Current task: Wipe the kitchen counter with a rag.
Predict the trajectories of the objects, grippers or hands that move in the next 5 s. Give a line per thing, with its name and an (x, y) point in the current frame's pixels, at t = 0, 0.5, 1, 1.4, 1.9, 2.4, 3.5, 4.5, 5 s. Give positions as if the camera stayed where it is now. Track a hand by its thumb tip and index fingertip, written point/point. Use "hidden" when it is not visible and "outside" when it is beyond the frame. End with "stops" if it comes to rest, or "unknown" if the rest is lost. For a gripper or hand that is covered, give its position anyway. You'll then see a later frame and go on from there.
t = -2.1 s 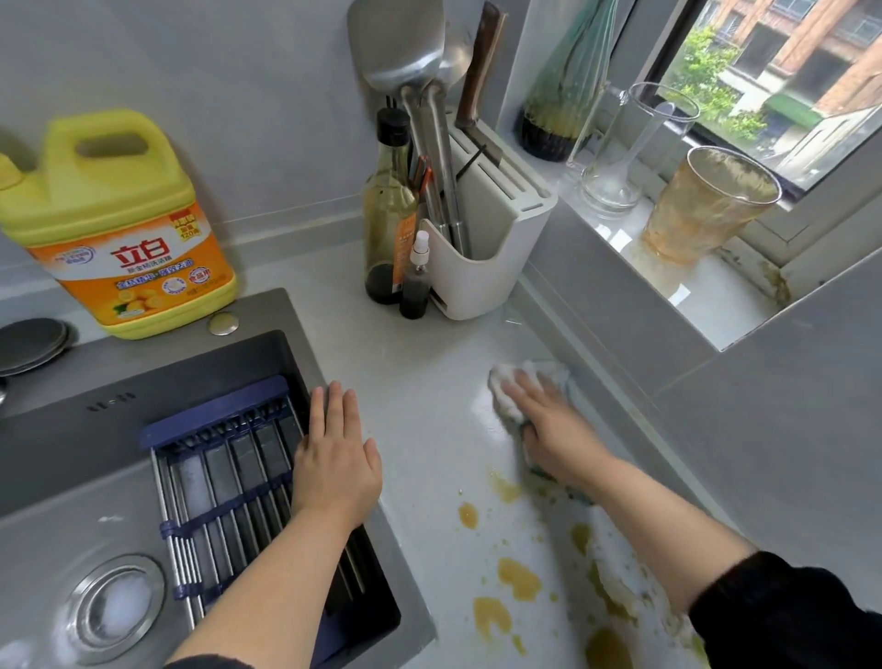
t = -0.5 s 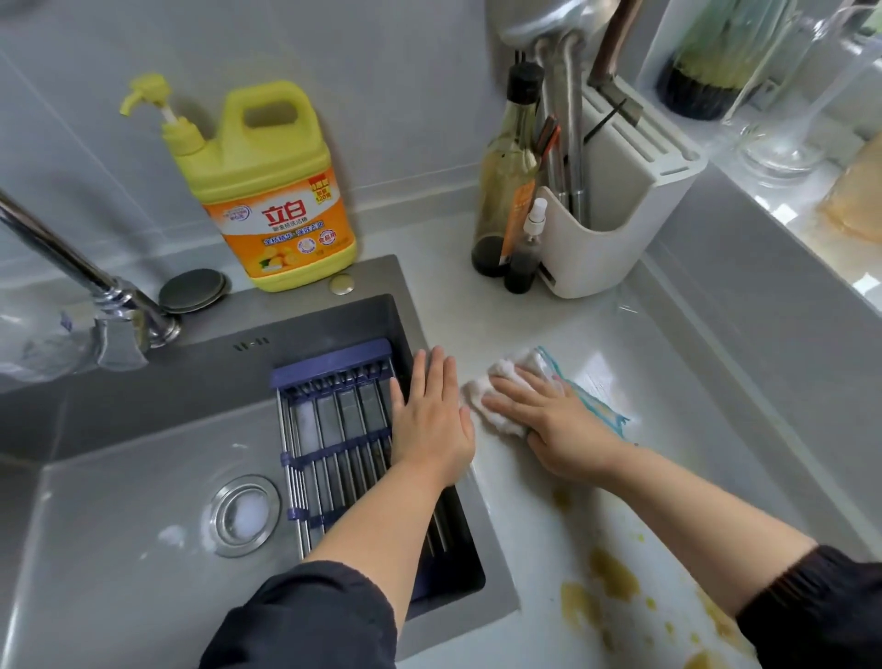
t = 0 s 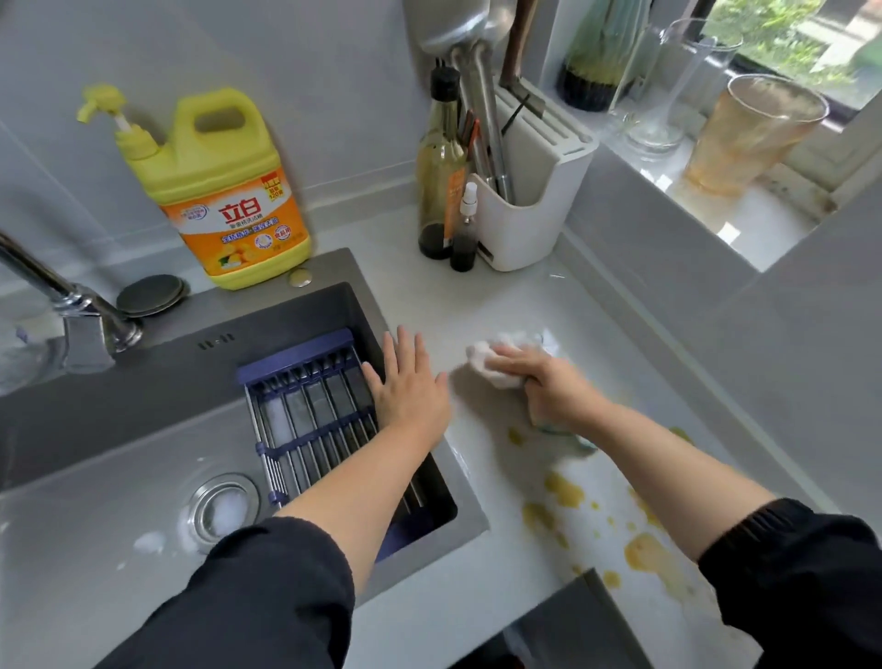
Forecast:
white rag with blue trim: (515, 361) (512, 349) (529, 391) (515, 368) (522, 369) (556, 386) (487, 356) (520, 432) (557, 501)
left hand: (442, 366)/(416, 328) (464, 419)/(436, 375) (467, 420)/(439, 376) (465, 420)/(438, 375) (466, 419)/(440, 374) (466, 420)/(441, 375) (484, 468)/(440, 418) (514, 530)/(452, 452) (518, 598)/(456, 496)
right hand: (538, 378)/(487, 360) (523, 378)/(478, 347) (544, 414)/(491, 395) (515, 384)/(472, 371) (518, 388)/(478, 366) (553, 417)/(515, 393) (489, 380)/(451, 360) (541, 459)/(484, 449) (586, 540)/(525, 504)

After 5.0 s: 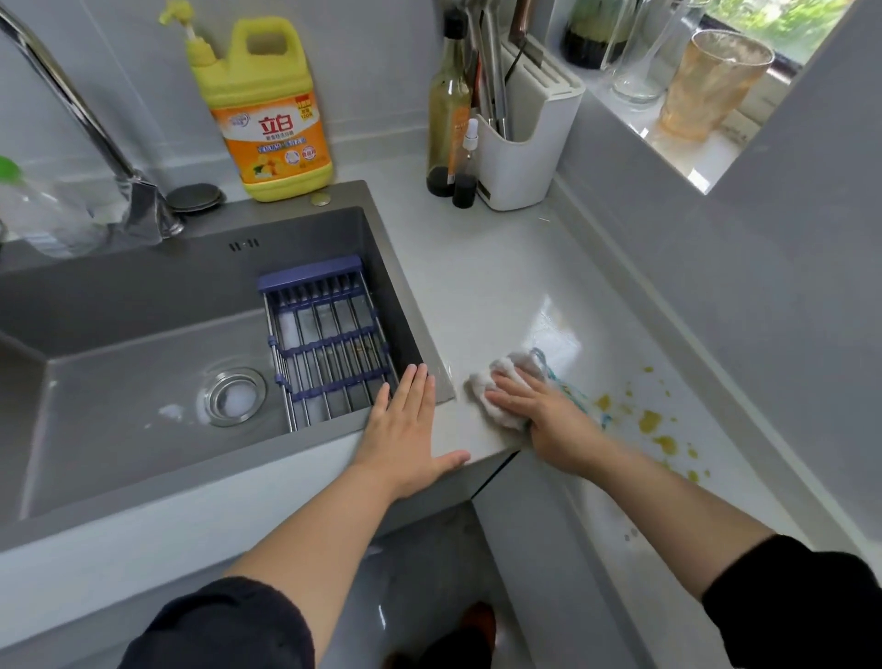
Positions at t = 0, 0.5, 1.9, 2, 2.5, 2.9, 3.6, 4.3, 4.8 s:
white rag with blue trim: (515, 385) (526, 409) (602, 353) (535, 359) (571, 336) (653, 374) (689, 450) (597, 361) (639, 398)
left hand: (470, 446)/(430, 368) (469, 465)/(429, 370) (485, 371)/(461, 327) (484, 371)/(460, 328) (481, 371)/(459, 328) (486, 376)/(468, 335) (517, 471)/(507, 395) (501, 470)/(493, 402) (509, 466)/(508, 395)
right hand: (535, 416)/(488, 387) (530, 444)/(488, 414) (596, 375)/(574, 336) (528, 384)/(504, 347) (555, 354)/(537, 320) (661, 399)/(626, 362) (664, 459)/(636, 410) (584, 373)/(564, 338) (623, 407)/(603, 364)

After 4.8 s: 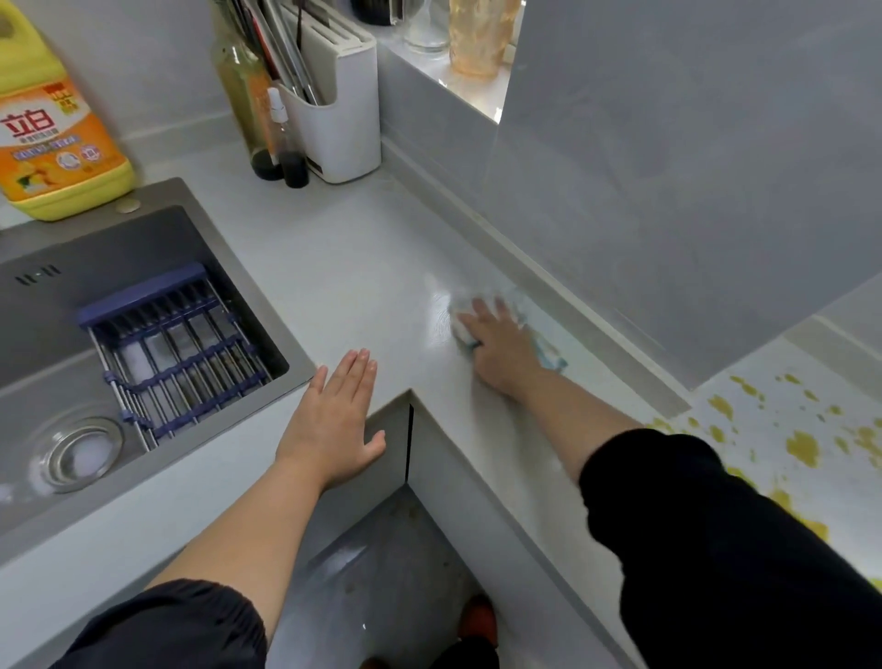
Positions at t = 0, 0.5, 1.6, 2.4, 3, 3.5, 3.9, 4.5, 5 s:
white rag with blue trim: (493, 326) (579, 369) (599, 497) (689, 461) (673, 486) (735, 454) (728, 441) (756, 421) (764, 439)
left hand: (386, 425)/(370, 356) (509, 472)/(469, 399) (562, 547)/(479, 443) (656, 588)/(593, 455) (658, 590)/(586, 449) (657, 589)/(584, 449) (653, 593)/(595, 450) (687, 535)/(627, 408) (681, 535)/(628, 404)
right hand: (480, 338)/(457, 304) (593, 400)/(551, 367) (623, 530)/(560, 502) (708, 501)/(649, 455) (673, 520)/(625, 472) (720, 471)/(686, 415) (739, 463)/(692, 424) (764, 442)/(714, 402) (762, 452)/(716, 411)

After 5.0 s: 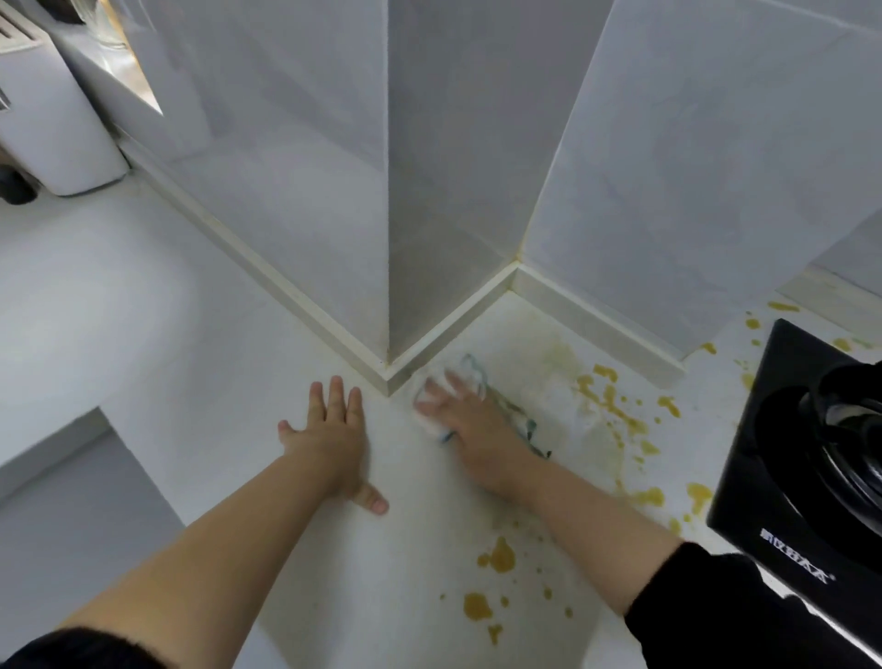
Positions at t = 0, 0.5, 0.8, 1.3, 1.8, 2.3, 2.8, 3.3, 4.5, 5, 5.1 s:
white rag with blue trim: (458, 401) (491, 350) (550, 342) (483, 397) (501, 412) (492, 435) (473, 444) (480, 451) outside outside outside
left hand: (383, 510)/(351, 386) (384, 507)/(353, 385) (385, 506)/(353, 384) (384, 507)/(353, 385) (390, 493)/(350, 402) (372, 535)/(351, 464) (342, 528)/(341, 481) (332, 527)/(327, 494) (338, 660)/(317, 580) stops
right hand: (456, 414)/(414, 381) (486, 367)/(465, 330) (557, 363)/(522, 340) (499, 415)/(450, 390) (513, 433)/(467, 407) (509, 460)/(458, 432) (483, 467)/(438, 437) (490, 476)/(446, 440) outside outside outside

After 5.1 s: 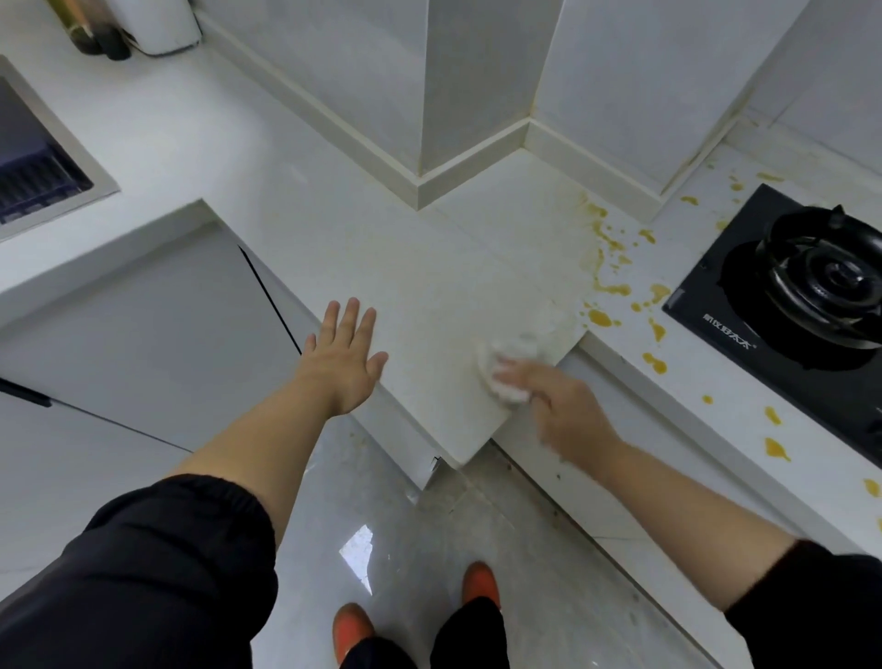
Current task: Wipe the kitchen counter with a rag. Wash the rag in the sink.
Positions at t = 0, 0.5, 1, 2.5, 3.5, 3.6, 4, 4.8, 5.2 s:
white rag with blue trim: (511, 368) (513, 317) (512, 248) outside outside outside outside outside outside
left hand: (381, 349)/(367, 307) (394, 323)/(375, 294) (391, 297)/(376, 266) outside outside outside outside outside outside
right hand: (533, 386)/(493, 372) (511, 344)/(485, 318) (511, 271)/(484, 250) outside outside outside outside outside outside

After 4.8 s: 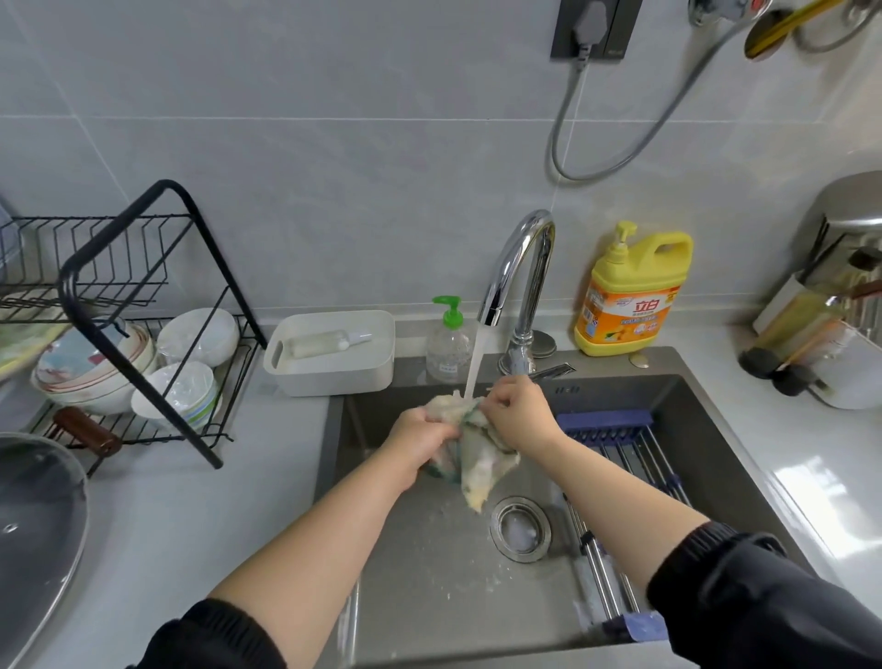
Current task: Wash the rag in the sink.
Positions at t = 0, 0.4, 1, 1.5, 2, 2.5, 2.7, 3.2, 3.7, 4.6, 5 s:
white rag with blue trim: (469, 441) (475, 437) (472, 442) (453, 412) (466, 442) (450, 448) (445, 447) (452, 453) (437, 453) (443, 445) (457, 451)
left hand: (461, 435)/(459, 422) (460, 423)/(450, 427) (419, 420)/(418, 432) (476, 450)/(468, 414) (455, 402)/(477, 414) (443, 419)/(456, 426) (447, 417)/(459, 430) (441, 439)/(446, 441) (427, 401)/(432, 428) (441, 417)/(460, 422) (442, 460)/(443, 436)
right hand: (483, 402)/(492, 424) (473, 367)/(466, 388) (518, 400)/(515, 407) (453, 385)/(443, 393) (494, 421)/(467, 426) (468, 408)/(467, 433) (449, 417)/(451, 428) (468, 421)/(461, 434) (450, 435)/(436, 449) (446, 407)/(443, 430) (467, 378)/(465, 405)

